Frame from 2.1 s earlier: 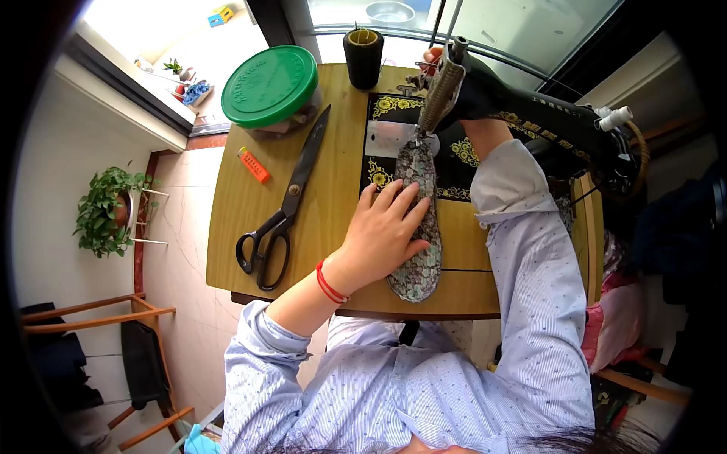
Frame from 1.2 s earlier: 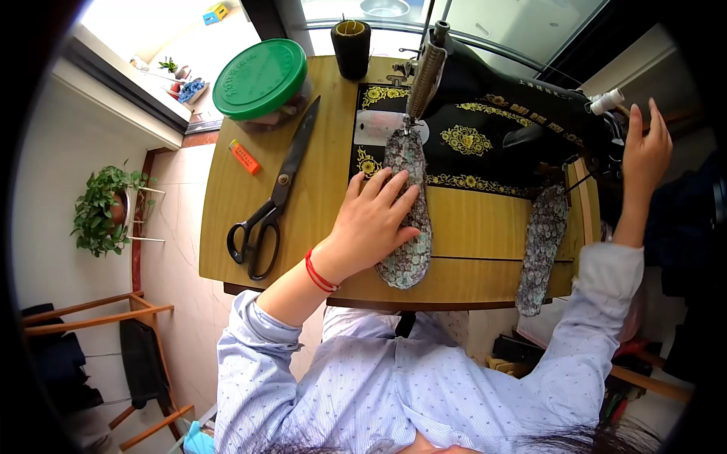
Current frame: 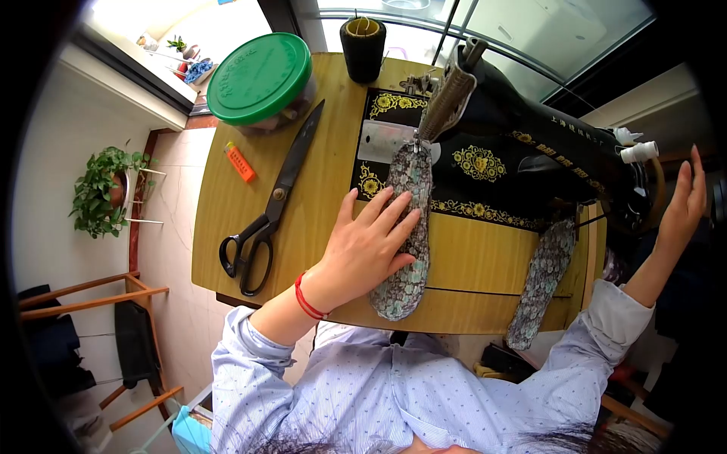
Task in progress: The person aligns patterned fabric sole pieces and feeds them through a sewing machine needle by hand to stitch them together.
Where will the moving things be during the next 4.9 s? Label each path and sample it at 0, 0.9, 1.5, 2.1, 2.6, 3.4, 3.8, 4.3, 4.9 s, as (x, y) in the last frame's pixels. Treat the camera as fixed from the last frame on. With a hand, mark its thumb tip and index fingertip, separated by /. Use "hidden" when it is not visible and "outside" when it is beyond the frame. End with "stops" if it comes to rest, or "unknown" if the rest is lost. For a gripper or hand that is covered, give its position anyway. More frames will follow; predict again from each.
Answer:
patterned fabric insole: (407, 227) (407, 227) (406, 224) (405, 217) (404, 211) (405, 206) (405, 202) (404, 197) (406, 190)
left hand: (408, 259)/(415, 213) (405, 252)/(415, 210) (405, 250)/(414, 208) (400, 241)/(409, 198) (405, 247)/(412, 196) (407, 245)/(409, 189) (408, 253)/(409, 186) (408, 248)/(409, 184) (411, 244)/(412, 185)
right hand: (684, 163)/(689, 148) (485, 246)/(483, 202) (436, 231)/(430, 182) (427, 222)/(427, 172) (430, 218)/(428, 168) (434, 127)/(441, 132) (426, 132)/(433, 131) (433, 121)/(432, 113) (431, 123)/(432, 102)

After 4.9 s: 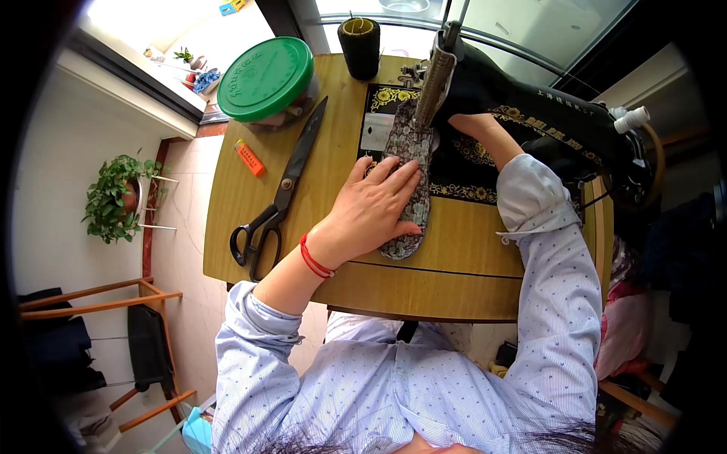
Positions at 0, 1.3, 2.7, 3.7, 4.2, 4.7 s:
patterned fabric insole: (408, 177) (407, 163) (409, 148) (410, 144) (410, 141) (409, 138)
right hand: (431, 115)/(430, 96) (431, 85)/(423, 81) (432, 85)/(425, 81) (436, 80)/(430, 75) (430, 80)/(425, 75) (427, 78)/(423, 74)

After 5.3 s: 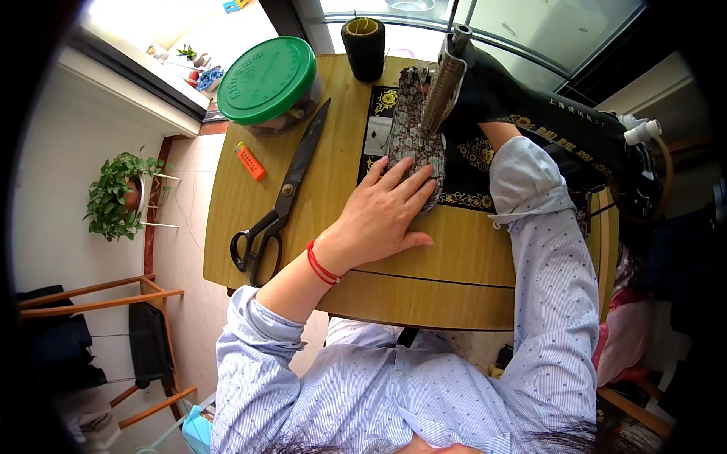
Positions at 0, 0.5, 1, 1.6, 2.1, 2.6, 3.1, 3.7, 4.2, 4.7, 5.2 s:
patterned fabric insole: (415, 136) (413, 133) (413, 127) (413, 124) (412, 118) (415, 114) (413, 109) (415, 104) (414, 101) (415, 97) (420, 93)
right hand: (434, 78)/(431, 73) (436, 77)/(433, 71) (438, 77)/(435, 72) (439, 75)/(438, 70) (437, 78)/(436, 73) (436, 79)/(435, 73) (435, 79)/(435, 73) (436, 77)/(437, 72) (439, 74)/(439, 69) (443, 67)/(444, 63) (443, 66)/(446, 64)

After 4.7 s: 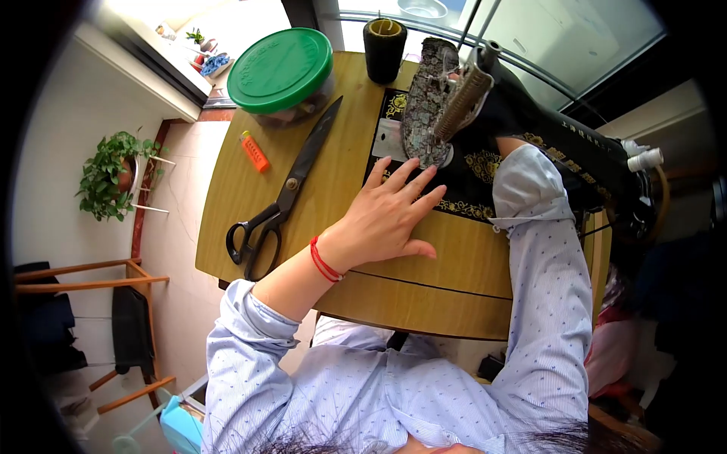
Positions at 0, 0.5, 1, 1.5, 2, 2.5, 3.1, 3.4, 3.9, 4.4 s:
patterned fabric insole: (426, 104) (431, 101) (436, 101) (439, 100) (440, 101) (438, 100) (435, 102) (436, 101) (451, 97) (455, 90)
left hand: (435, 254)/(438, 186) (438, 252)/(439, 187) (441, 255)/(440, 189) (439, 253)/(437, 189) (414, 201)/(405, 183) (401, 185)/(394, 173) stops
right hand: (455, 77)/(456, 73) (455, 76)/(458, 75) (453, 71)/(462, 76) (451, 64)/(451, 64) (454, 68)/(454, 69) (457, 74)/(456, 73) (469, 84)/(447, 96) (476, 75)/(453, 76) (454, 65)/(475, 43) (521, 67)/(520, 64)

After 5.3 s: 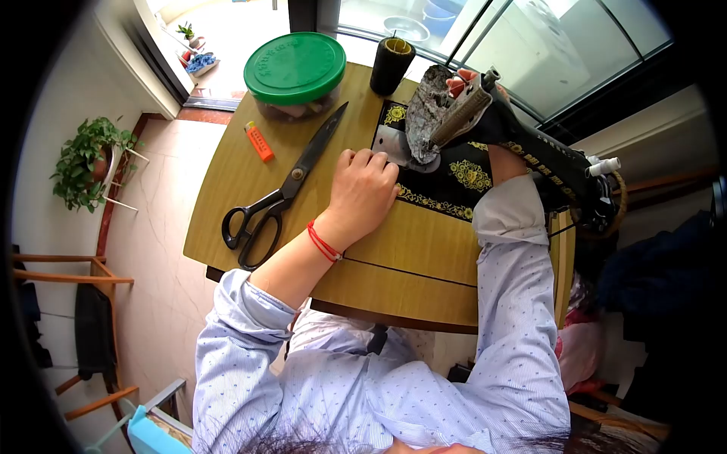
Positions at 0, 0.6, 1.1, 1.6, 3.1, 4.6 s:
patterned fabric insole: (428, 110) (431, 127) (451, 178) (434, 212) (426, 213) (426, 212)
left hand: (391, 191)/(387, 175) (391, 189)/(388, 176) (400, 189)/(398, 183) (413, 234)/(424, 212) (407, 230)/(413, 211) (406, 231)/(413, 212)
right hand: (475, 76)/(453, 69) (468, 122)/(466, 107) (470, 222)/(469, 208) (452, 229)/(439, 217) (441, 193)/(433, 182) (439, 182)/(435, 177)

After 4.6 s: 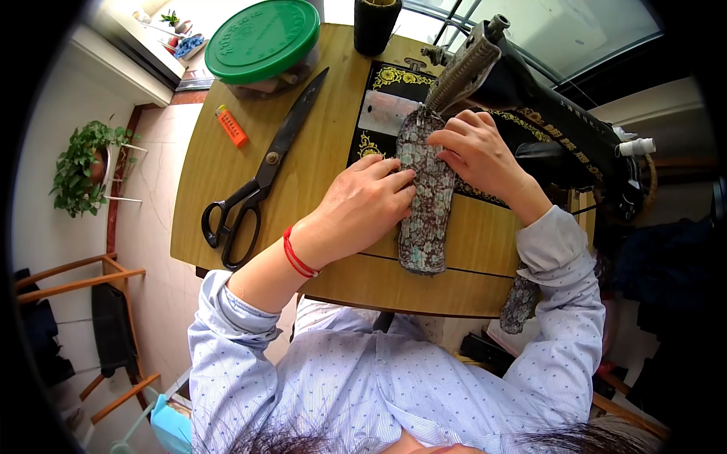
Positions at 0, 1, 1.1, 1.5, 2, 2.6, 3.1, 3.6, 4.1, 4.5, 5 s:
patterned fabric insole: (426, 188) (426, 189) (426, 189) (425, 190) (408, 188) (420, 189) (427, 189) stops
left hand: (402, 212)/(410, 190) (402, 212)/(409, 190) (402, 212)/(409, 190) (401, 212)/(408, 191) (391, 203)/(390, 185) (411, 223)/(421, 181) (417, 238)/(428, 192) (414, 247)/(431, 215) (416, 255)/(426, 233) stops
right hand: (441, 153)/(436, 147) (447, 138)/(448, 135) (450, 131)/(452, 127) (464, 112)/(471, 117) (438, 153)/(453, 150) (452, 46)/(443, 52) (449, 36)/(439, 42) (533, 161)/(522, 163) (650, 154)/(640, 147) (629, 221)/(631, 210) (623, 221)/(623, 214)

